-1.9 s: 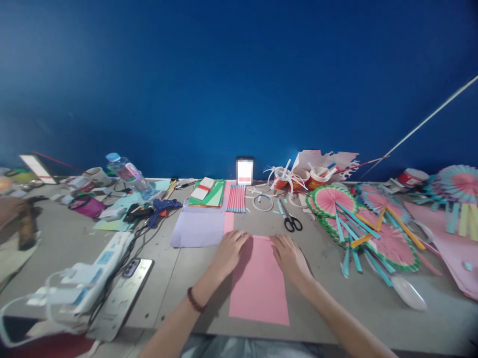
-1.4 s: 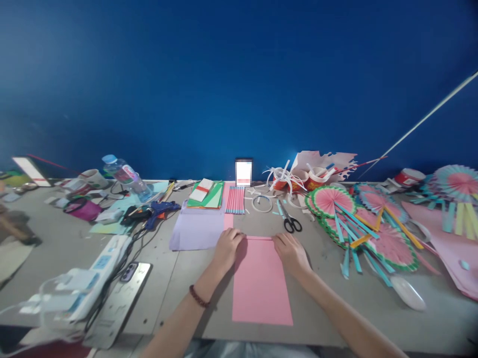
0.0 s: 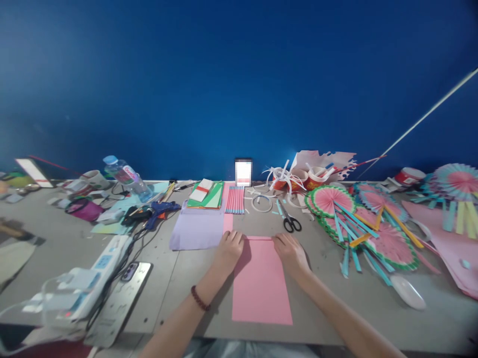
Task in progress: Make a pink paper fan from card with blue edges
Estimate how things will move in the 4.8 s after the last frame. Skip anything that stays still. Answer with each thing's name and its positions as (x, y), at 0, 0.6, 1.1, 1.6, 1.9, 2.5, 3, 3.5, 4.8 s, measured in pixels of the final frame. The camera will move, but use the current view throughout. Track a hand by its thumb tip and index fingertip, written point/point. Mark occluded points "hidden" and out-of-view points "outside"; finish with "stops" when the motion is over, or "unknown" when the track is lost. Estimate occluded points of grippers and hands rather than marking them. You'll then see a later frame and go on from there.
left hand: (239, 241)/(244, 242) (239, 248)/(245, 246) (248, 254)/(249, 238) (248, 255)/(251, 239) (248, 254)/(250, 241) (248, 254)/(250, 240) (249, 256)/(252, 238) (249, 257)/(253, 243) (249, 257)/(252, 237)
right hand: (278, 242)/(271, 241) (279, 244)/(271, 241) (268, 243)/(262, 241) (262, 242)/(260, 244) (262, 242)/(259, 242) (262, 243)/(259, 243) (263, 244)/(259, 243) (264, 247)/(258, 241) (269, 250)/(262, 242)

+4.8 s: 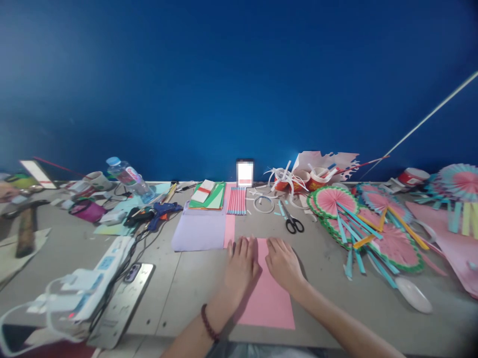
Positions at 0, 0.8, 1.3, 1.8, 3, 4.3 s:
pink card with blue edges: (264, 281) (263, 280) (263, 281) (263, 282) (262, 289) (256, 295)
left hand: (252, 258)/(255, 238) (239, 247)/(249, 238) (240, 238)/(246, 233) (240, 240)/(244, 240) (241, 245)/(246, 243) (240, 247)/(247, 247)
right hand: (272, 251)/(265, 243) (277, 258)/(267, 244) (288, 246)/(281, 233) (279, 244)/(274, 241) (278, 246)/(278, 248) (277, 253)/(276, 252)

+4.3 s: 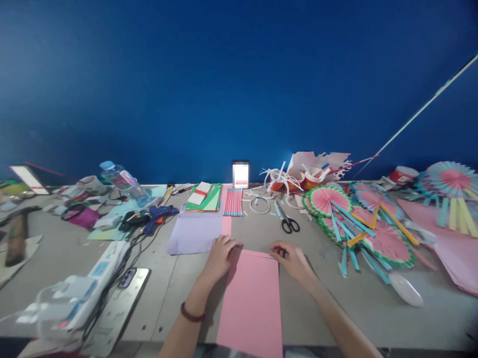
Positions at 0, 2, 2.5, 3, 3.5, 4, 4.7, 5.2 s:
pink card with blue edges: (252, 296) (255, 211) (252, 225) stops
left hand: (236, 248)/(243, 248) (236, 241)/(244, 237) (243, 253)/(247, 253) (245, 246)/(249, 248) (265, 245)/(267, 246) stops
right hand: (273, 253)/(271, 252) (286, 240)/(279, 238) (276, 251)/(270, 252) (275, 242)/(273, 246) (276, 242)/(273, 247) (276, 243)/(273, 245) stops

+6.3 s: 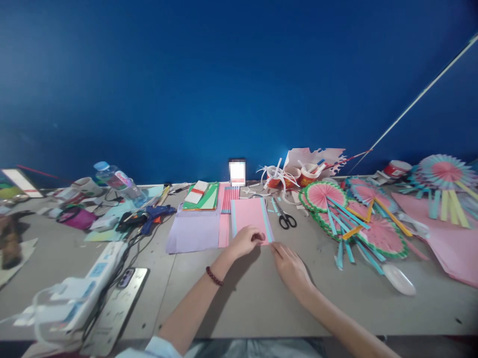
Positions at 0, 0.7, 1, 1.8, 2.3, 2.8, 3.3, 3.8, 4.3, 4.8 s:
left hand: (261, 242)/(265, 242) (259, 241)/(267, 244) (261, 242)/(266, 244) (254, 242)/(254, 244) (253, 244)/(253, 243) (252, 243)/(253, 243) (249, 242)/(250, 244) (247, 243)/(249, 246) (247, 244)/(247, 239) (247, 244)/(242, 243)
right hand: (282, 257)/(268, 247) (282, 252)/(270, 245) (277, 253)/(267, 245) (276, 255)/(265, 247) (275, 255)/(264, 247) (274, 257)/(263, 246) (273, 257)/(262, 247) (273, 259)/(260, 247) stops

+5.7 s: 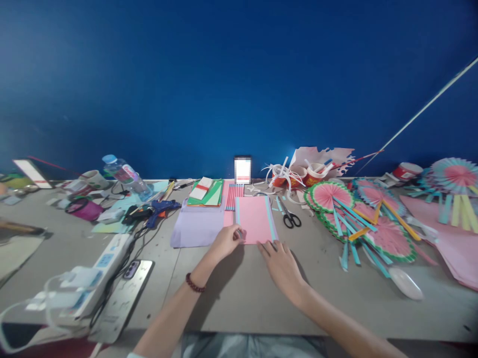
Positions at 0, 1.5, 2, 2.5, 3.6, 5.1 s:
left hand: (244, 242)/(244, 236) (238, 240)/(242, 233) (243, 244)/(247, 240) (247, 266)/(252, 248) (250, 266)/(251, 245) (261, 244)/(261, 234)
right hand: (274, 258)/(258, 243) (265, 260)/(252, 246) (266, 260)/(253, 247) (265, 259)/(254, 247) (267, 260)/(263, 246) (264, 241)/(261, 239)

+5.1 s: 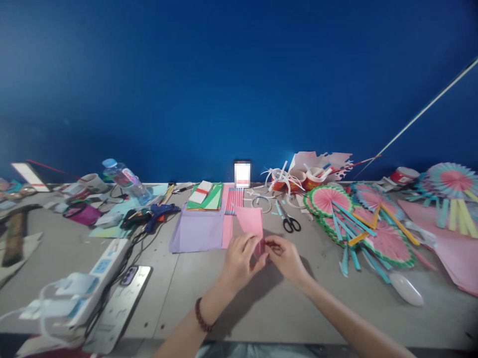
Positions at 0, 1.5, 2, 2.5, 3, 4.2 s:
pink card with blue edges: (252, 227) (262, 229) (261, 222) (263, 207) (253, 216) (250, 220)
left hand: (261, 250)/(261, 240) (242, 230)/(251, 227) (244, 225)/(253, 224) (244, 216)/(254, 213) (246, 240)/(248, 241) (261, 241)/(264, 239)
right hand: (265, 246)/(261, 245) (280, 228)/(280, 232) (282, 226)/(273, 222) (293, 211)/(282, 205) (278, 237)/(271, 236) (274, 236)/(270, 237)

